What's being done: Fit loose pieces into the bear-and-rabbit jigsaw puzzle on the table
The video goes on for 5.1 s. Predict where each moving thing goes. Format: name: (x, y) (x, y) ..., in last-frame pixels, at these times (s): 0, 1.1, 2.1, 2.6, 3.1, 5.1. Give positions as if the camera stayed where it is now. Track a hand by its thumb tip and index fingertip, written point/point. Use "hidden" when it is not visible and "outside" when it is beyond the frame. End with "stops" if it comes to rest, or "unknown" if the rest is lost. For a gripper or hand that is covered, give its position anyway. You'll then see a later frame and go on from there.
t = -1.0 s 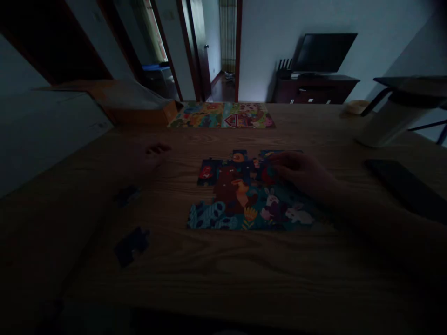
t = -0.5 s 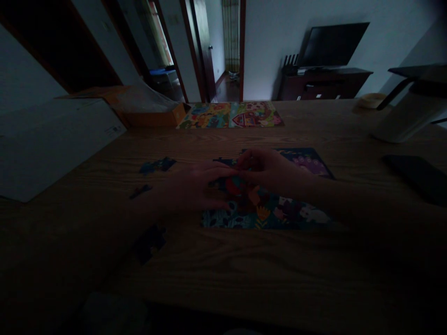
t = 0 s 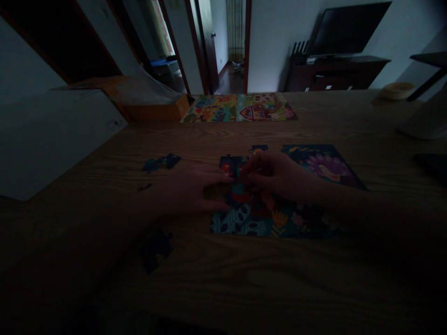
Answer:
red and teal puzzle piece: (240, 193) (229, 200) (172, 155) (172, 155) (172, 155) (176, 154)
small dark blue puzzle piece: (145, 189) (145, 189) (145, 189) hidden hidden (190, 150)
left hand: (227, 209)/(236, 183) (236, 215)/(249, 201) unknown
right hand: (247, 182)/(245, 176) (313, 131)/(309, 130) (309, 134)/(307, 132) (307, 134)/(305, 132) (306, 135)/(304, 133) (306, 136)/(304, 137)

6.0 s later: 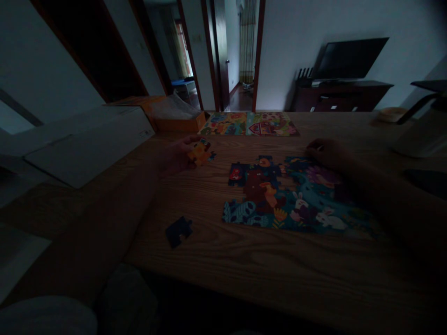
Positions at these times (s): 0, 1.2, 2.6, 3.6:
red and teal puzzle piece: (200, 153) (200, 155) (223, 178) (234, 194)
left hand: (196, 151)/(204, 140) (198, 147)/(211, 151) (232, 187)/(229, 182) (235, 199)/(239, 186)

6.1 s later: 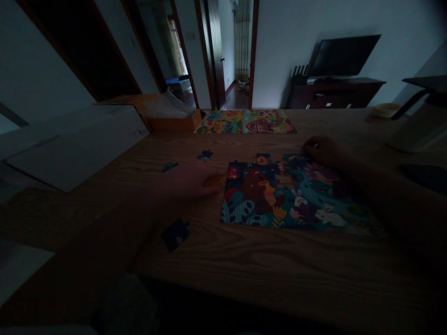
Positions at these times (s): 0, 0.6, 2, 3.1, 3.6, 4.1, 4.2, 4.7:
dark patterned puzzle piece with orange back: (215, 181) (211, 166) (220, 174) (246, 154) (249, 158) stops
left hand: (218, 190)/(225, 177) (209, 165)/(215, 154) (221, 179)/(225, 166) (245, 153)/(245, 148) (248, 157)/(246, 153) (251, 158)/(251, 156) (253, 161)/(253, 155) (253, 161)/(253, 154)

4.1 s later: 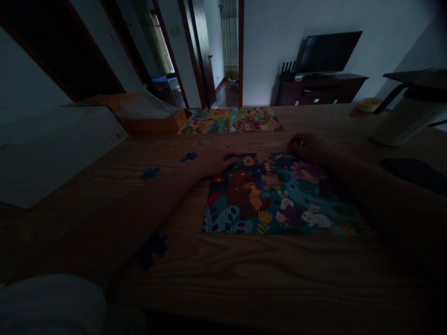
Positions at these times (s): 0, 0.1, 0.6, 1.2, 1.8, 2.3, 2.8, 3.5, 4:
navy corner puzzle piece: (152, 250) (152, 250) (152, 250) (152, 250) (152, 250) (152, 243) (187, 201) (219, 161) (220, 161)
left hand: (238, 159)/(238, 156) (240, 162)/(240, 156) (240, 162)/(240, 155) (227, 149)/(229, 145) unknown

